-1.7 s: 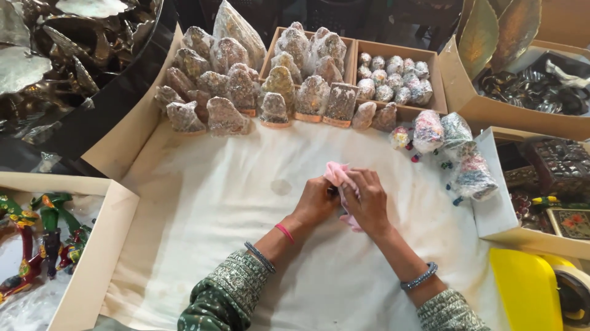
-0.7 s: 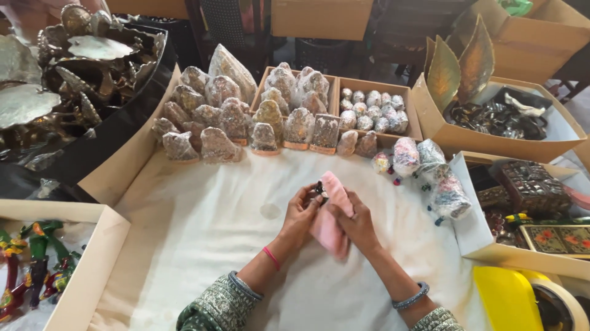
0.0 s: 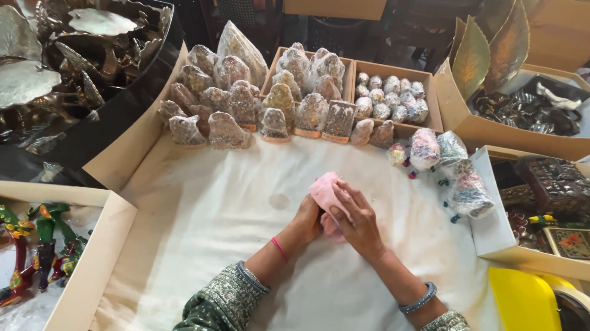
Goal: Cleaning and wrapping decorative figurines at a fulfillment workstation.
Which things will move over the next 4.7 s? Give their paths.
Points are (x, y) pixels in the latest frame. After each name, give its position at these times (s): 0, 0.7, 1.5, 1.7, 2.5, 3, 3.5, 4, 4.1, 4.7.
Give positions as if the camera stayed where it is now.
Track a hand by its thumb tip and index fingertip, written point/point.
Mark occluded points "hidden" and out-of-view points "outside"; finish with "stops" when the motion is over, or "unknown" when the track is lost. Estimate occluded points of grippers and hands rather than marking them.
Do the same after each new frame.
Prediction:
pink cleaning cloth: (327, 198) (333, 210) (345, 202) (349, 204) (340, 193) (351, 190) (355, 209) (356, 207) (355, 202) (353, 188)
small black painted figurine: (326, 190) (319, 202) (334, 216) (338, 213) (322, 199) (337, 196) (346, 185) (343, 190) (343, 189) (337, 195)
left hand: (321, 179)/(339, 185) (316, 174)/(339, 185) (329, 188)/(348, 197) (336, 194)/(350, 192) (337, 198)/(336, 181) (336, 202)/(341, 180) (339, 195)/(338, 173) (343, 203)/(339, 173) (341, 203)/(341, 175) (338, 206)/(337, 171)
right hand: (334, 206)/(334, 187) (340, 208)/(337, 192) (339, 207)/(346, 187) (345, 203)/(351, 192) (344, 213)/(332, 196) (348, 198)/(356, 174) (351, 198)/(360, 185) (358, 199)/(355, 186) (358, 201)/(354, 187) (349, 199)/(351, 178)

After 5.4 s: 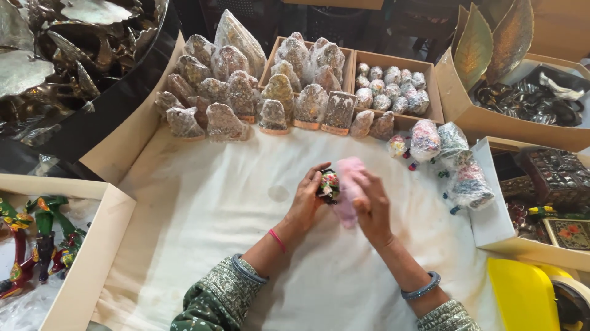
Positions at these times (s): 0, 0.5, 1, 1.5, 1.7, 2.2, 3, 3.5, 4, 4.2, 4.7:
pink cleaning cloth: (349, 188) (345, 195) (348, 200) (359, 195) (335, 188) (351, 192) (346, 195) (353, 181) (355, 187) (352, 176) (347, 204)
small black painted figurine: (328, 186) (334, 213) (329, 201) (331, 190) (332, 191) (335, 195) (334, 180) (330, 179) (334, 180) (332, 183) (339, 177)
left hand: (319, 173)/(330, 165) (325, 177)/(344, 177) (318, 167)/(343, 187) (319, 168)/(342, 171) (316, 166)/(338, 165) (326, 171)/(346, 182) (325, 173)/(331, 167) (337, 181)/(335, 170) (327, 174)/(330, 170) (330, 177)/(333, 169) (326, 174)/(331, 166)
right hand: (350, 193)/(349, 177) (346, 190)/(344, 193) (352, 197)/(343, 190) (364, 181)/(366, 170) (335, 198)/(333, 180) (351, 184)/(350, 172) (344, 192)/(346, 174) (342, 194)/(344, 172) (352, 185)/(356, 174) (343, 194)/(340, 175) (355, 189)/(350, 176)

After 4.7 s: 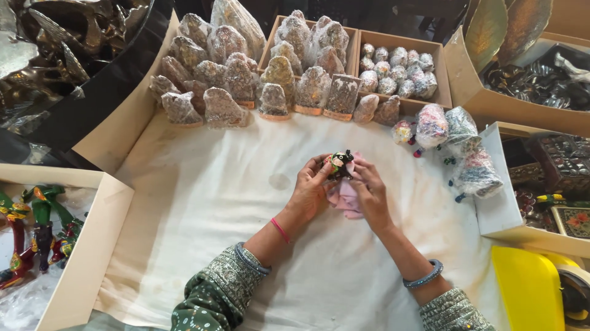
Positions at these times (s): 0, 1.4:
pink cleaning cloth: (348, 193) (355, 173)

